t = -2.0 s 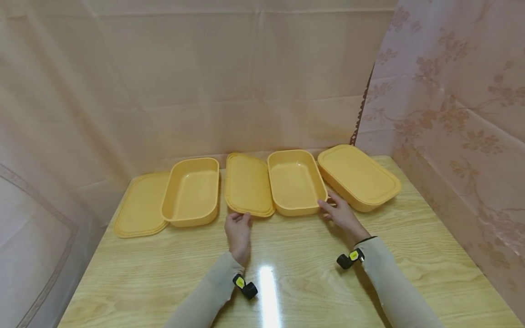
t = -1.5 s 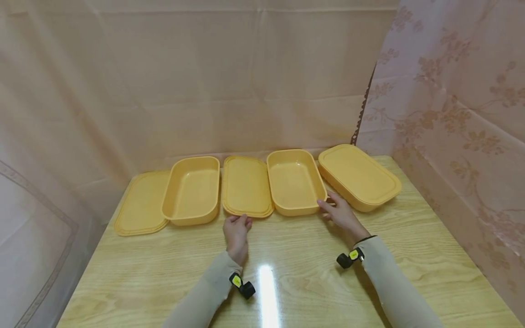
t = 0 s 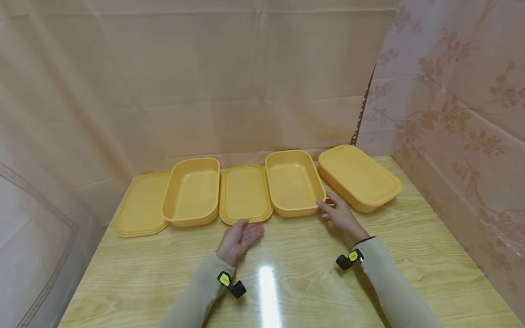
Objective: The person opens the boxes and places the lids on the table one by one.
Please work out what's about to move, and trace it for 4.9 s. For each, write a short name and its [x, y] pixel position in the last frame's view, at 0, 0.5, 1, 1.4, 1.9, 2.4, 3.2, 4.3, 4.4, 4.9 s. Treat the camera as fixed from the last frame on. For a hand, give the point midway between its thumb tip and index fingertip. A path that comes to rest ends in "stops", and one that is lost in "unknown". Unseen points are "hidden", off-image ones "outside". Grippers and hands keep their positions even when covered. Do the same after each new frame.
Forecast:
left hand: [253, 223] [261, 217] [270, 207] [274, 207] [275, 207] [282, 215] [296, 216] [324, 216] [326, 216] [334, 218]
right hand: [319, 197] [318, 197] [317, 198] [317, 200] [319, 199] [322, 198] [331, 194] [357, 186] [358, 187] [362, 192]

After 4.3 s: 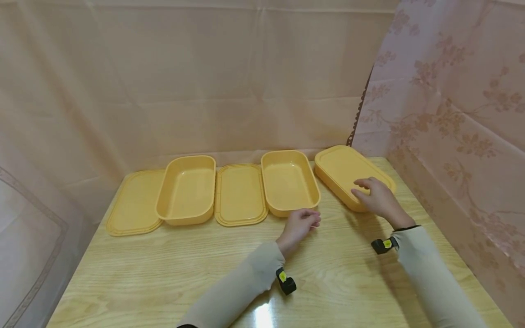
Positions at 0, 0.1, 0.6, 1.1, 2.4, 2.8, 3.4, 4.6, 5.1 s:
left hand: [320, 215] [322, 216] [330, 217] [334, 216] [344, 209] [348, 207] [348, 205] [345, 203] [339, 207]
right hand: [353, 186] [354, 187] [357, 192] [358, 198] [354, 205] [369, 190] [392, 187] [390, 193] [386, 196]

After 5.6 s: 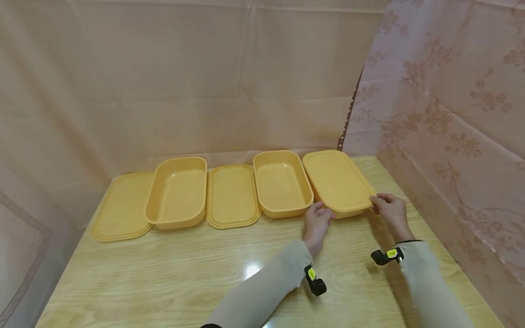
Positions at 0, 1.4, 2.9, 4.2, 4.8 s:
right hand: [373, 196] [370, 194] [337, 210] stops

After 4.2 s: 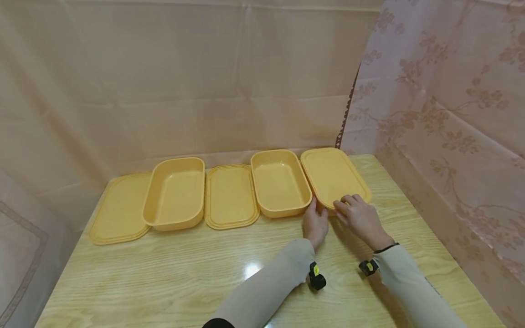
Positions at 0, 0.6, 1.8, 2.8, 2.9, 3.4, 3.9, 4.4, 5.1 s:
yellow plastic lid: [335, 178] [335, 177] [337, 176] [338, 173] [339, 172] [340, 168] [344, 165] [350, 160] [358, 161]
yellow plastic box: [331, 210] [330, 211] [329, 204] [328, 192] [328, 191] [330, 187] [333, 185] stops
right hand: [337, 208] [337, 208] [341, 206] [347, 201] [348, 200] [352, 197] [359, 191] [369, 187] [379, 183]

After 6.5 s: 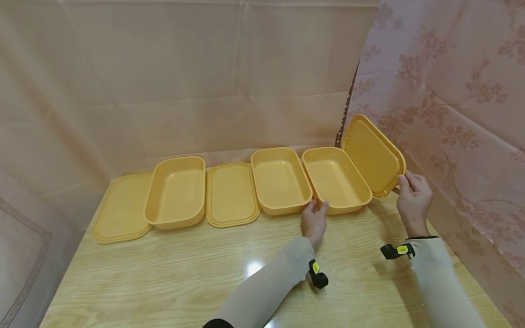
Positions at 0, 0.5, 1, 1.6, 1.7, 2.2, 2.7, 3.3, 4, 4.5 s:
yellow plastic lid: [373, 156] [376, 156] [380, 160] [382, 164] [381, 164] [379, 166] [380, 172] [379, 176] [375, 176] hidden
right hand: [402, 172] [406, 172] [410, 174] [410, 178] [410, 178] [410, 180] [408, 190] [408, 198] [401, 201] unknown

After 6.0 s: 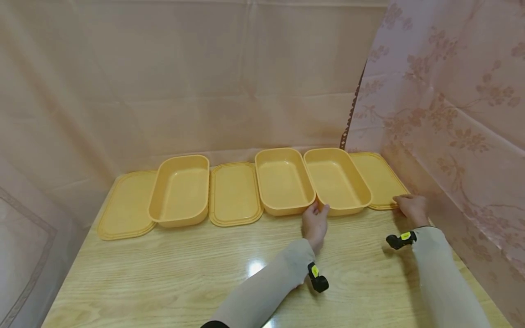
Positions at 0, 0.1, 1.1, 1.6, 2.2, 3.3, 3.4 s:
left hand: [324, 202] [324, 202] [326, 205] [328, 205] [327, 204] [318, 193] [317, 192]
right hand: [396, 199] [393, 197] [378, 190] [373, 189] [372, 186] [372, 177] [371, 176]

